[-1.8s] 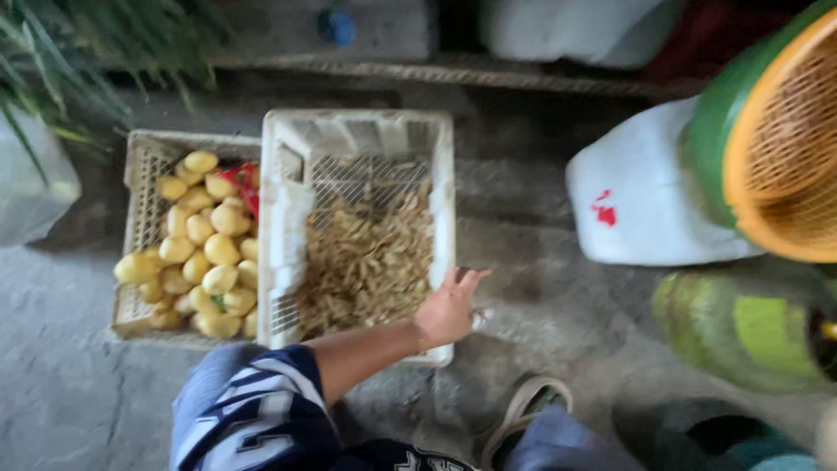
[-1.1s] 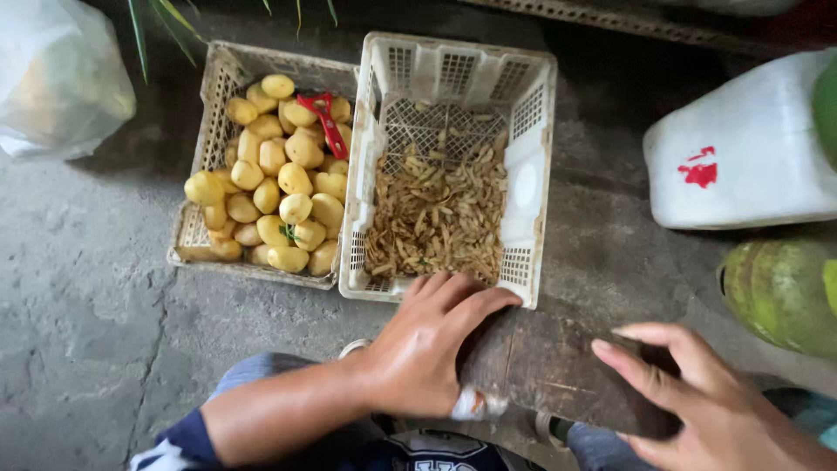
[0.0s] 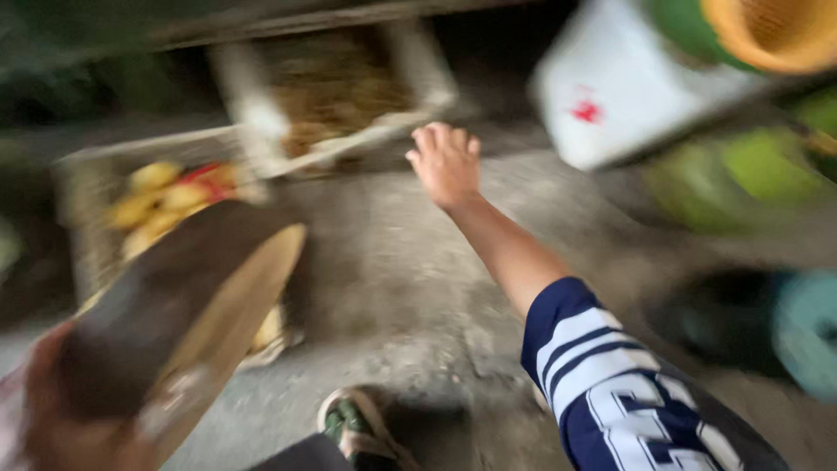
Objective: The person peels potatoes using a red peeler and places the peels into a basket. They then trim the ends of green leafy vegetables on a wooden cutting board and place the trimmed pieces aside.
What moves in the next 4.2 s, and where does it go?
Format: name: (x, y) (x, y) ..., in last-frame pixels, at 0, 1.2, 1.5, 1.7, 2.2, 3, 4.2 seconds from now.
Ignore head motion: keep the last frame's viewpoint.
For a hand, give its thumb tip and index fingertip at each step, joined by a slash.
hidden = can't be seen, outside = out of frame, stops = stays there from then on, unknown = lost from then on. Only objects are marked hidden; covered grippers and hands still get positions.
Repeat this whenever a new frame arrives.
white plastic basket of potato peels: (333, 92) (356, 104) stops
round wooden cutting board: (177, 327) (248, 329) (228, 305) (229, 312) (310, 321) (398, 263) (382, 266)
bucket with teal top: (791, 330) (771, 297) (632, 212) (453, 237) (455, 252) stops
left hand: (226, 350)/(118, 300) (243, 354)/(134, 325) (249, 364)/(123, 342) (255, 361)/(131, 341) (329, 401)/(211, 346) (314, 266)/(325, 263) (290, 286)/(257, 265)
right hand: (418, 164)/(426, 142) (727, 352)/(767, 277) (629, 328)/(580, 248) (477, 341)/(414, 302) (431, 274)/(395, 266) (463, 231)/(466, 226) (459, 238)/(472, 251)

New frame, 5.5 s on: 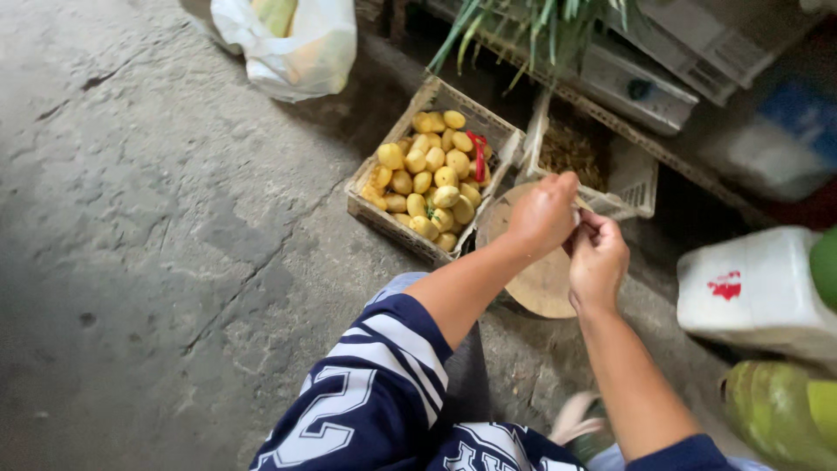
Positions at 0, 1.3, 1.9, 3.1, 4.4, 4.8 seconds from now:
bunch of leafy celery: hidden hidden hidden outside (517, 170) (534, 254)
left hand: (570, 206)/(567, 195) (449, 129)/(444, 102) (454, 130)/(444, 108) (456, 122)/(442, 103) (516, 194)/(527, 196) (546, 277)/(549, 277)
right hand: (581, 224)/(577, 213) outside (504, 5)/outside outside (538, 244)/(542, 231) (554, 320)/(554, 309)

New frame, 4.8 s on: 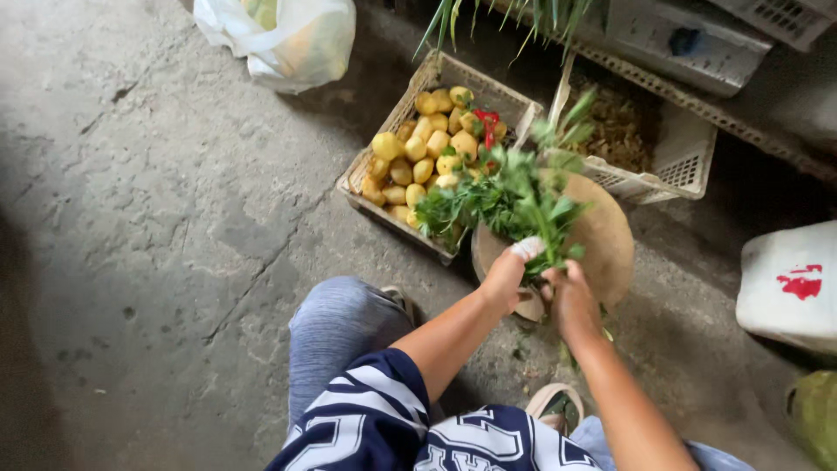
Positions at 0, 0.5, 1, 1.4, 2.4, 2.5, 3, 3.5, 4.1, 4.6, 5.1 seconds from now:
bunch of leafy celery: (523, 222) (516, 220) (516, 220) (516, 223) (488, 224) (487, 221) (466, 219) (464, 218) (469, 226) (458, 218) (458, 218)
loose leafy celery stalks: hidden hidden hidden hidden (546, 238) (550, 242) (544, 249) (542, 225) (536, 227) (601, 201) (572, 219)
left hand: (536, 245)/(541, 245) (498, 261)/(498, 247) (507, 257)/(508, 243) (527, 276)/(528, 262) (504, 259)/(504, 245) (508, 258)/(506, 247) (480, 252)/(479, 247) (494, 263)/(490, 255) (493, 261)/(491, 253) (483, 256)/(483, 249) (486, 254)/(485, 247)
right hand: (545, 288)/(543, 276) (574, 271)/(569, 261) (572, 284)/(575, 282) (547, 309)/(553, 295) (552, 294)/(563, 292) (579, 278)/(584, 273) (602, 280)/(605, 269) (549, 297)/(559, 293) (542, 287)/(564, 271) (602, 244)/(608, 253) (598, 258)/(613, 243)

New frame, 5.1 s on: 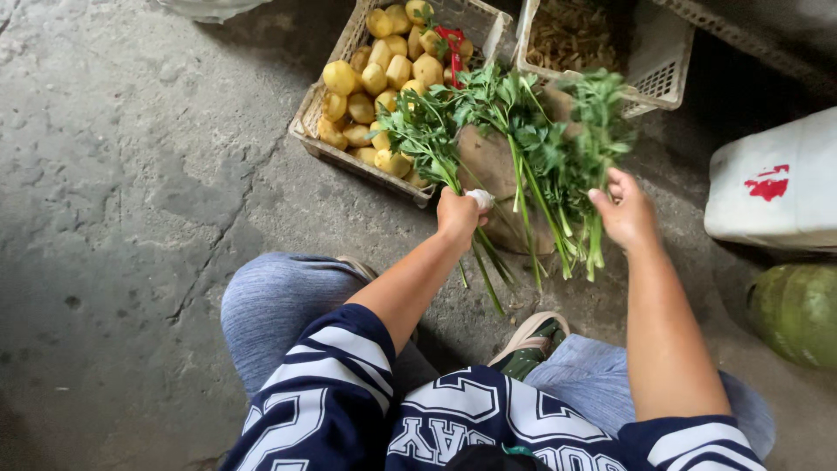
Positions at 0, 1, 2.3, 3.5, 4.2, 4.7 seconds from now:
bunch of leafy celery: (438, 160) (452, 146) (464, 158) (375, 87) (333, 70) (308, 63)
left hand: (472, 197)/(470, 190) (491, 190)/(480, 173) (493, 197)/(498, 178) (389, 125)/(393, 104) (347, 100)/(353, 76) (330, 108)/(332, 79)
right hand: (591, 191)/(606, 173) (575, 225)/(579, 207) (575, 216)/(589, 197) (447, 273)/(454, 269) (569, 187)/(581, 183) (395, 131)/(394, 134)

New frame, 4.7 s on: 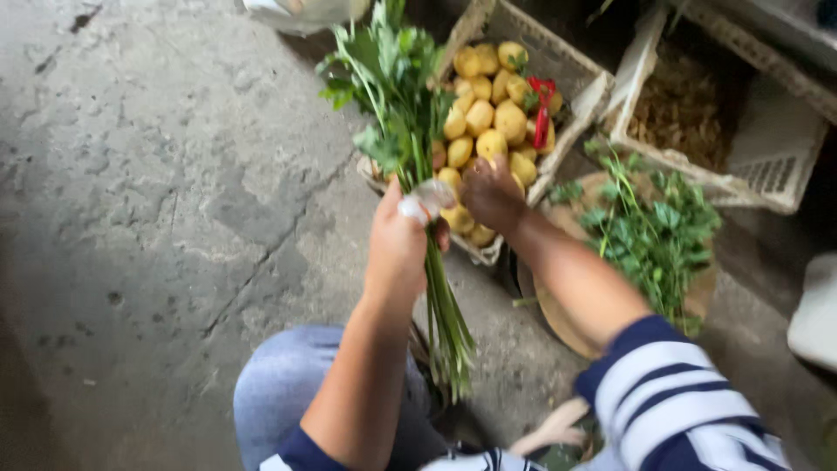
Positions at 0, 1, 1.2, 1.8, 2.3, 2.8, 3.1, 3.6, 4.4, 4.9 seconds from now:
bunch of leafy celery: (408, 150) (401, 162) (401, 154) (490, 221) (504, 233) (508, 235) (515, 235) (526, 236) (518, 218) (536, 244)
loose leafy celery stalks: (651, 235) (651, 235) (651, 235) (651, 235) (655, 241) (659, 259) (658, 261) (676, 246) (655, 223) (686, 265)
left hand: (423, 204)/(430, 169) (423, 196)/(426, 182) (425, 188)/(427, 174) (515, 263)/(514, 255) (531, 283)/(523, 275) (528, 281)/(532, 283) (533, 283)/(532, 283) (548, 281)/(548, 287) (532, 249)/(528, 263) (560, 290)/(562, 296)
right hand: (472, 194)/(470, 196) (533, 139)/(544, 136) (539, 101)/(545, 103) (615, 270)/(637, 260) (652, 269)/(670, 254) (599, 323)/(626, 324) (691, 292)/(691, 298) (753, 272)/(750, 278) (652, 222)/(658, 225) (623, 288)/(609, 297)

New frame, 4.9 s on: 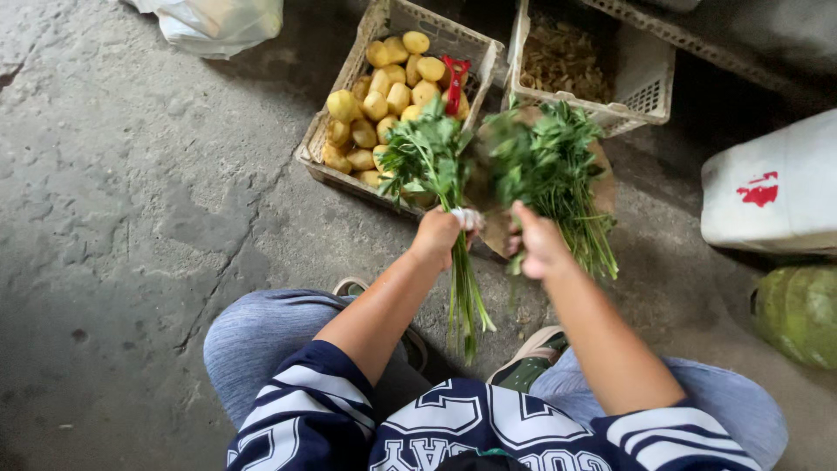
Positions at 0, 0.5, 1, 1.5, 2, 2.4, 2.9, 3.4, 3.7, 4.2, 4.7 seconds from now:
bunch of leafy celery: (438, 181) (447, 174) (425, 194) (449, 199) (446, 198) (444, 197) (446, 194) (441, 198) (441, 191) (444, 196) (455, 195)
left hand: (468, 216)/(469, 219) (478, 218)/(478, 211) (450, 209)/(455, 209) (460, 236)/(467, 233) (460, 238)/(462, 236) (466, 233)/(467, 231) (463, 230)/(468, 227) (463, 235)/(467, 235) (466, 231)/(468, 232) (464, 236)/(470, 233) (469, 236)/(476, 231)
right hand: (517, 203)/(510, 215) (514, 205)/(509, 223) (610, 115)/(599, 124) (477, 259)/(480, 243) (555, 197)/(562, 196) (616, 149)/(614, 150) (482, 238)/(481, 228) (556, 230)/(567, 226) (554, 228)/(565, 224) (622, 157)/(607, 167) (485, 258)/(483, 248)

